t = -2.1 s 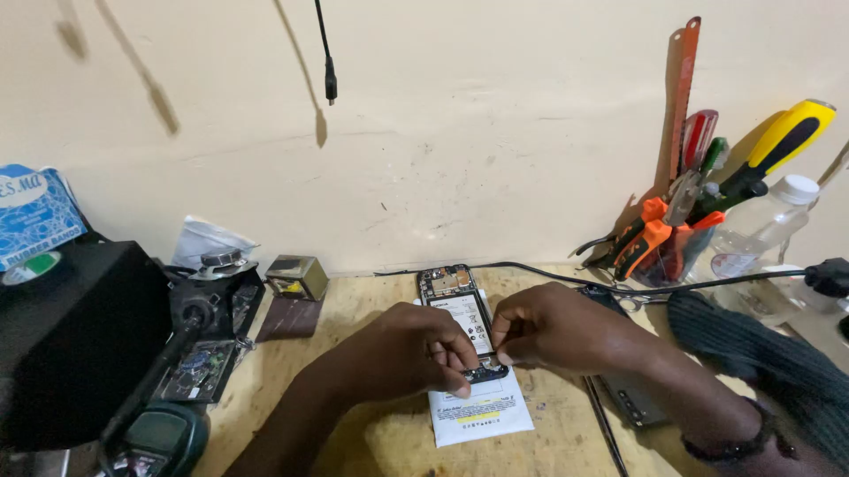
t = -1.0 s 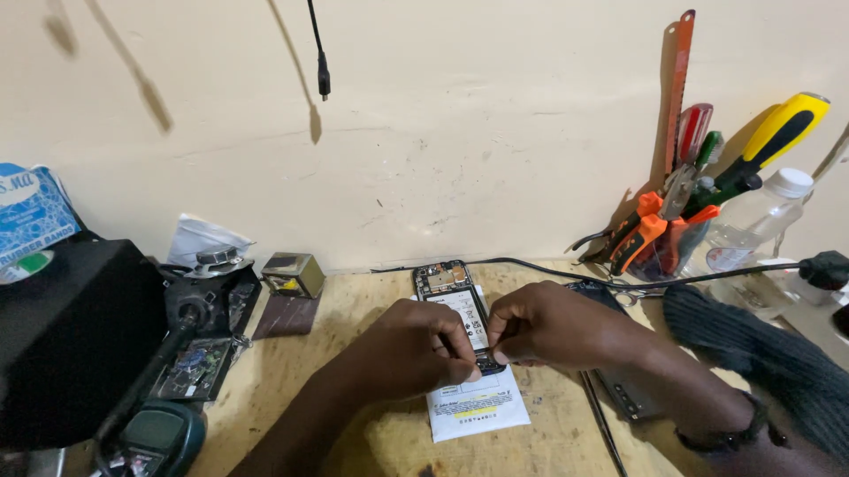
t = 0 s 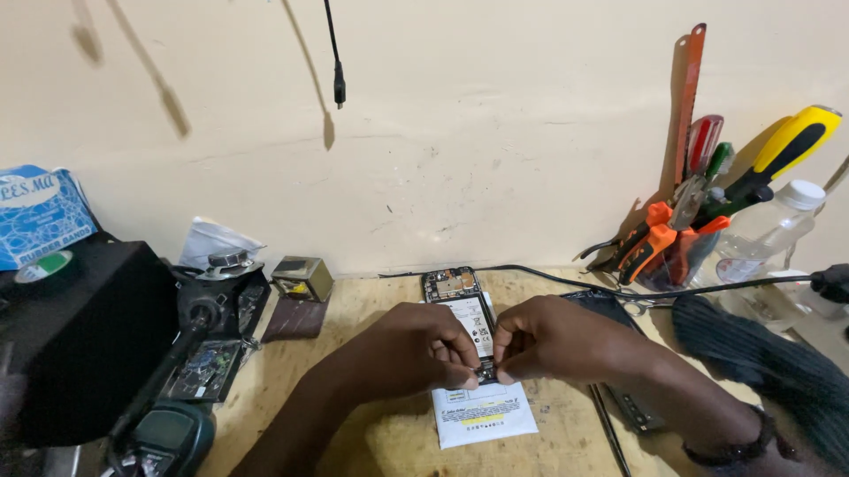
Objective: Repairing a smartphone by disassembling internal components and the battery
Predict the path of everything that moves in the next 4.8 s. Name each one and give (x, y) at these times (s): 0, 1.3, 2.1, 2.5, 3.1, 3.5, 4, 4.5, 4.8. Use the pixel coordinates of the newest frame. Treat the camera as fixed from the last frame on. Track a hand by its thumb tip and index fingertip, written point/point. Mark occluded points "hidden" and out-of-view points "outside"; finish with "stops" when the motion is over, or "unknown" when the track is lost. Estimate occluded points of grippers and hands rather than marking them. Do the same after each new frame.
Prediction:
opened smartphone with exposed battery: (466, 326) (466, 326) (466, 326) (466, 326) (466, 326) (466, 326) (467, 330) (443, 297) (415, 282)
left hand: (471, 384)/(470, 371) (449, 373)/(457, 368) (447, 381)/(454, 374) (455, 378)/(459, 372) (463, 383)/(459, 377) (439, 312)/(431, 319) (442, 313)/(436, 338) (437, 273)/(433, 285) (423, 255)/(440, 261)
right hand: (499, 376)/(499, 371) (502, 371)/(496, 368) (502, 375)/(498, 372) (501, 371)/(495, 369) (503, 372)/(499, 372) (504, 333)/(503, 337) (484, 336)/(489, 322) (483, 305)/(483, 310) (475, 344)/(456, 310)

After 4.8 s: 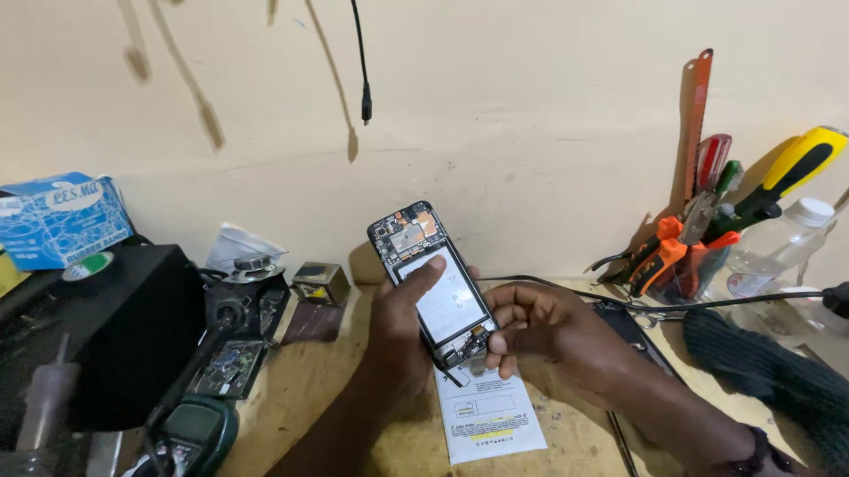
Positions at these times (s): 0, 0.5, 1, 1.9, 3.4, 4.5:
opened smartphone with exposed battery: (434, 286) (426, 271) (432, 287) (442, 295) (448, 301) (431, 283)
left hand: (440, 261)/(456, 267) (427, 237)/(460, 242) (417, 238)/(462, 257) (429, 243)/(472, 265) (438, 244)/(474, 264) (416, 231)/(468, 256)
right hand: (489, 348)/(471, 316) (486, 328)/(484, 298) (463, 359)/(444, 342) (456, 363)/(458, 357) (467, 363)/(455, 363) (503, 311)/(487, 303)

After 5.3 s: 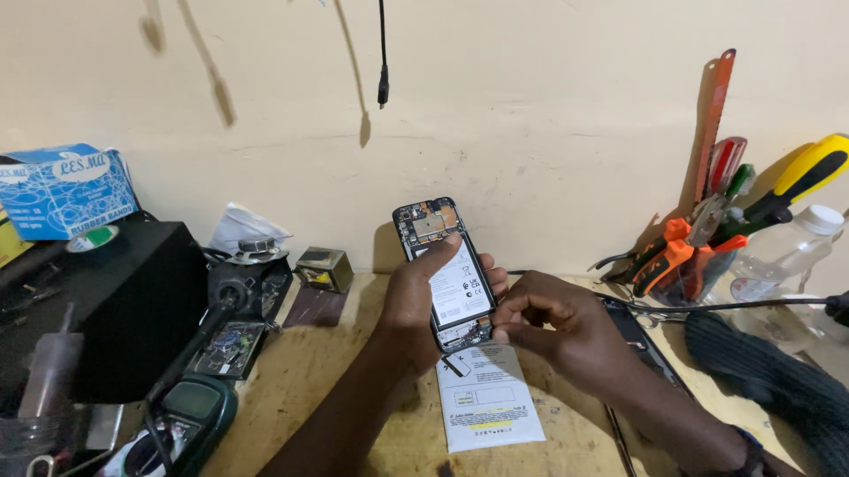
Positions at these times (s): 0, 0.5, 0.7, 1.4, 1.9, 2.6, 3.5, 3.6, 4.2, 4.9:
opened smartphone with exposed battery: (447, 276) (446, 275) (447, 275) (458, 286) (458, 287) (456, 287) stops
left hand: (456, 239)/(489, 258) (463, 252)/(485, 255) (467, 258)/(488, 258) (479, 268)/(497, 275) (482, 269)/(496, 274) (476, 267)/(497, 278) (482, 271)/(495, 276) (482, 273)/(499, 281) (477, 271)/(497, 280) (471, 271)/(485, 277)
right hand: (493, 333)/(498, 329) (492, 330)/(491, 326) (496, 327)/(490, 318) (490, 340)/(465, 344) (481, 346)/(463, 348) (480, 348)/(459, 349) (468, 353)/(464, 351) (470, 355)/(463, 350) stops

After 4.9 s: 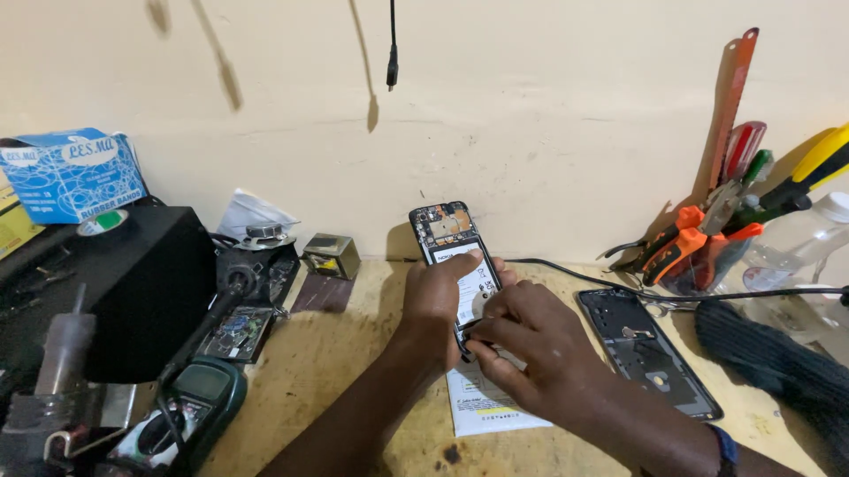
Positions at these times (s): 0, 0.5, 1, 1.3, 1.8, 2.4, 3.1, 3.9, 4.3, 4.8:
opened smartphone with exposed battery: (463, 280) (467, 276) (455, 259) (448, 251) (456, 246) (477, 226) stops
left hand: (479, 258)/(493, 263) (486, 255)/(500, 258) (474, 236)/(497, 243) (467, 230)/(475, 226) (474, 230)/(477, 215) (489, 302)/(505, 217) (491, 300)/(503, 220) (498, 298)/(505, 219) (509, 302)/(510, 225) (518, 293)/(520, 225)
right hand: (472, 344)/(473, 335) (480, 341)/(465, 336) (508, 308)/(505, 299) (495, 313)/(495, 303) (496, 307)/(506, 306) (513, 292)/(520, 290) (512, 301)/(516, 296) (515, 295)/(522, 282) (519, 283)/(529, 289) (517, 289)/(532, 282)

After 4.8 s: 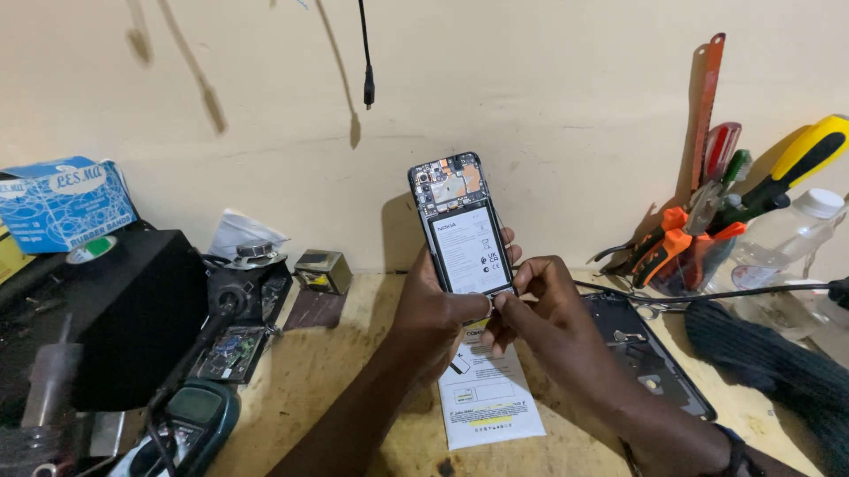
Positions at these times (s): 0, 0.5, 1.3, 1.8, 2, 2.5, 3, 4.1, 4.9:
opened smartphone with exposed battery: (463, 238) (464, 237) (453, 236) (452, 238) (453, 248) (459, 259) (456, 259) (449, 255) (436, 249)
left hand: (501, 303)/(502, 235) (498, 314)/(509, 238) (469, 307)/(479, 219) (464, 275)/(471, 217) (458, 244)/(486, 235) (428, 239)/(498, 248) (424, 240)/(491, 242) (419, 240)/(462, 230) (410, 238)/(451, 227)
right hand: (503, 298)/(517, 290) (503, 299)/(520, 292) (504, 300)/(515, 286) (482, 324)/(486, 294) (479, 331)/(468, 313) (483, 328)/(478, 317) (483, 328)/(479, 312) (476, 341)/(468, 316) (479, 347)/(462, 314)

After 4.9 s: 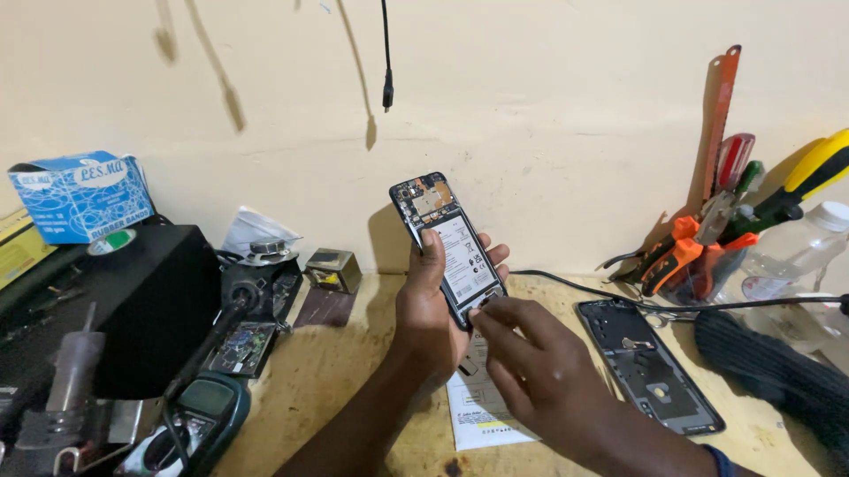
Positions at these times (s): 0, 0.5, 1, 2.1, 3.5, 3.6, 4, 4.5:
opened smartphone with exposed battery: (448, 250) (444, 249) (452, 250) (453, 248) (460, 254) (461, 254) (459, 245) (469, 249)
left hand: (424, 239)/(464, 229) (416, 234)/(462, 226) (421, 231)/(478, 226) (480, 311)/(476, 235) (487, 315)/(478, 236) (487, 315)/(476, 236) (478, 305)/(489, 229) (485, 267)/(495, 220)
right hand: (490, 349)/(474, 316) (489, 355)/(459, 312) (521, 311)/(514, 293) (511, 312)/(500, 287) (508, 313)/(508, 313) (508, 312)/(513, 318) (550, 281)/(541, 273) (536, 282)/(523, 271)

